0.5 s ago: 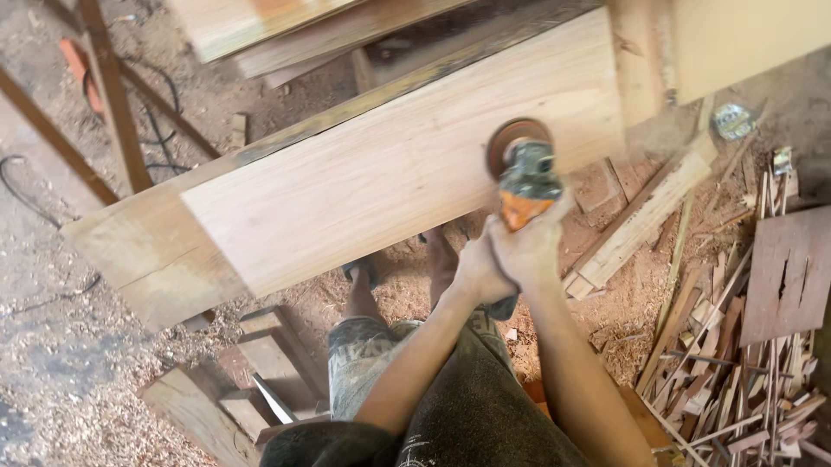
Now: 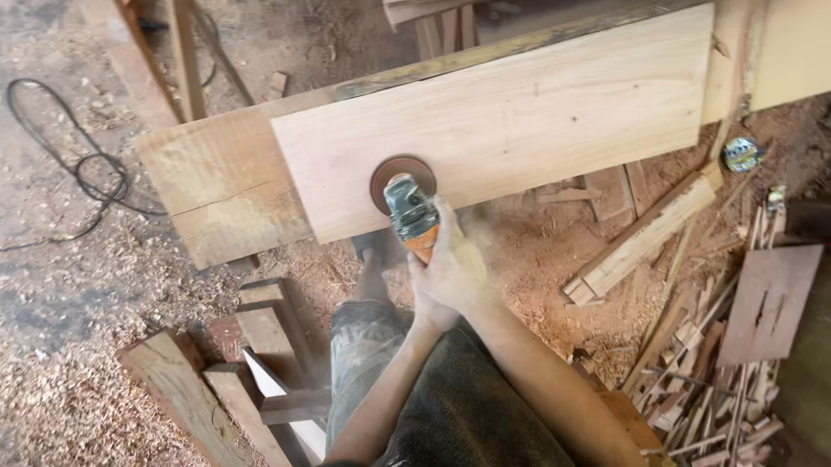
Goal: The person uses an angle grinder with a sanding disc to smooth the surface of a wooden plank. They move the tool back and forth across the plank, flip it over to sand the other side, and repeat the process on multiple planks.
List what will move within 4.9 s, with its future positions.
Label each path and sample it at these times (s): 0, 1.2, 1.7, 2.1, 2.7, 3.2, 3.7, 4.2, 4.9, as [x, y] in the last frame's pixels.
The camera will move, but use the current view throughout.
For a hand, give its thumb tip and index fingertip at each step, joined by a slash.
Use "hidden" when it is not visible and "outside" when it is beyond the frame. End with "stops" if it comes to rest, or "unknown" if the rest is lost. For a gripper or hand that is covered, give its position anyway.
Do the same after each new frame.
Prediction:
orange angle grinder with sanding disc: [417, 231] [478, 190] [568, 154] [710, 78] [465, 156] [362, 217] [614, 172] [479, 220] [488, 241]
left hand: [476, 271]/[448, 237] [515, 250]/[498, 226] [597, 219]/[562, 175] [717, 156]/[662, 104] [489, 217]/[450, 181] [423, 260]/[405, 233] [627, 240]/[606, 200] [496, 282]/[474, 246] [529, 293]/[513, 259]
right hand: [413, 255]/[445, 195] [460, 207]/[508, 148] [540, 169]/[602, 109] [670, 73]/[764, 30] [437, 177]/[485, 114] [351, 240]/[371, 175] [582, 176]/[657, 133] [453, 235]/[508, 191] [474, 256]/[523, 205]

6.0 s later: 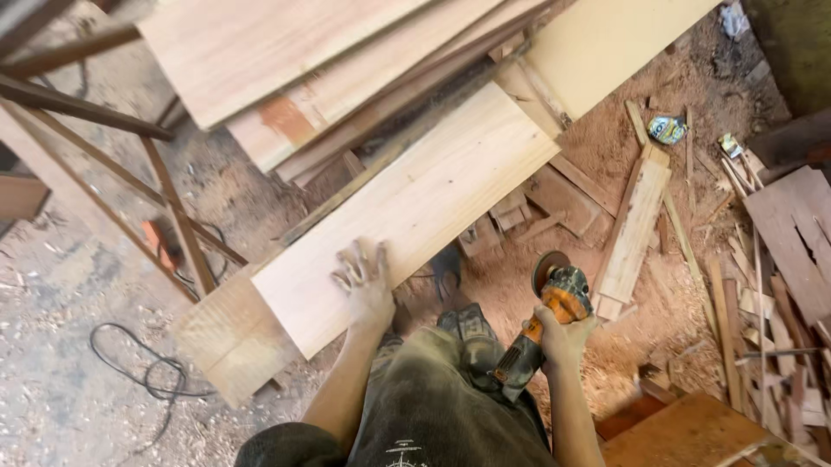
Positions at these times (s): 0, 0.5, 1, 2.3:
orange angle grinder with sanding disc: [552, 311] [543, 326] [570, 251] [316, 261]
pale wooden plank: [405, 218] [391, 176] [402, 144] [345, 169]
left hand: [382, 285]/[382, 241] [326, 216]/[328, 199] [328, 194]/[329, 180] [309, 215]/[296, 212]
right hand: [540, 308]/[577, 302] [534, 314]/[577, 319] [552, 250]/[564, 241] [316, 287]/[295, 205]

